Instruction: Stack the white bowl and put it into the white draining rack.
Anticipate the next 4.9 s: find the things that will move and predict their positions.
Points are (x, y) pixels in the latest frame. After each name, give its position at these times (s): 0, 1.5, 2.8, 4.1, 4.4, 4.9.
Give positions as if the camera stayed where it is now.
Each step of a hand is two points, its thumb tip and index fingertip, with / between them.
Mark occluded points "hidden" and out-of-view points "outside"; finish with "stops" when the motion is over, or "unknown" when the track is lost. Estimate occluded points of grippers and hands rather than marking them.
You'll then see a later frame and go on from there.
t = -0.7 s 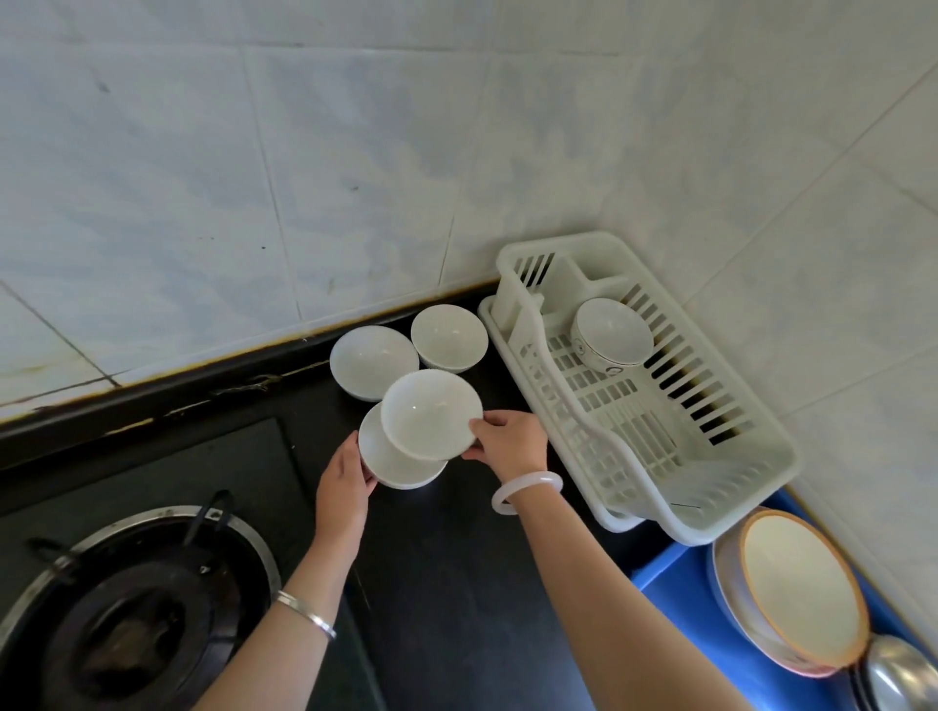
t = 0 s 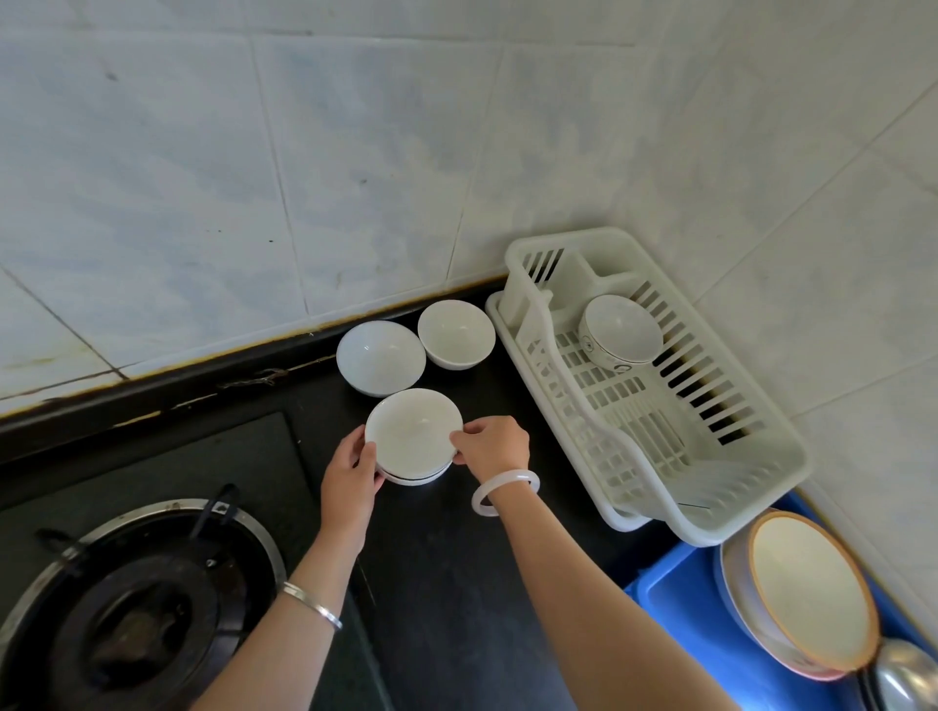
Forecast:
white ceramic bowl: (413, 431) (700, 405) (695, 420) stops
white bowl with pink floral pattern: (412, 456) (690, 428) (687, 439) (675, 431) stops
cream-white bowl: (456, 334) (456, 334) (456, 334) (456, 333) (464, 323) (383, 342)
left hand: (372, 441)/(368, 422) (660, 396)/(671, 379) (665, 420)/(661, 408) (359, 378)/(338, 345) (356, 378)/(331, 348) (335, 362)/(342, 348)
right hand: (457, 434)/(454, 439) (749, 366)/(725, 404) (734, 405)/(730, 431) (480, 355)/(479, 357) (492, 347)/(488, 344) (425, 340)/(422, 347)

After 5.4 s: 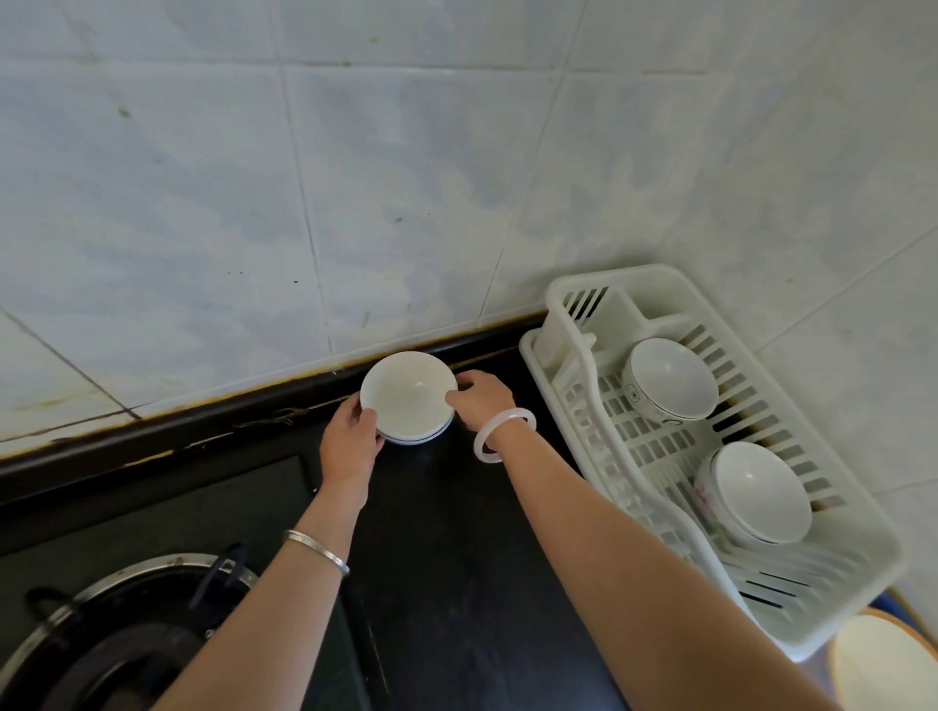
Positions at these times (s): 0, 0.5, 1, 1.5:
cream-white bowl: (409, 394) (507, 364) (701, 401) (677, 443)
bluish-white bowl: (409, 416) (503, 388) (681, 422) (659, 459)
left hand: (369, 409)/(361, 386) (457, 363)/(456, 335) (646, 385)/(648, 376) (638, 420)/(639, 410)
right hand: (451, 397)/(450, 387) (550, 385)/(541, 359) (735, 440)/(727, 432) (695, 485)/(690, 487)

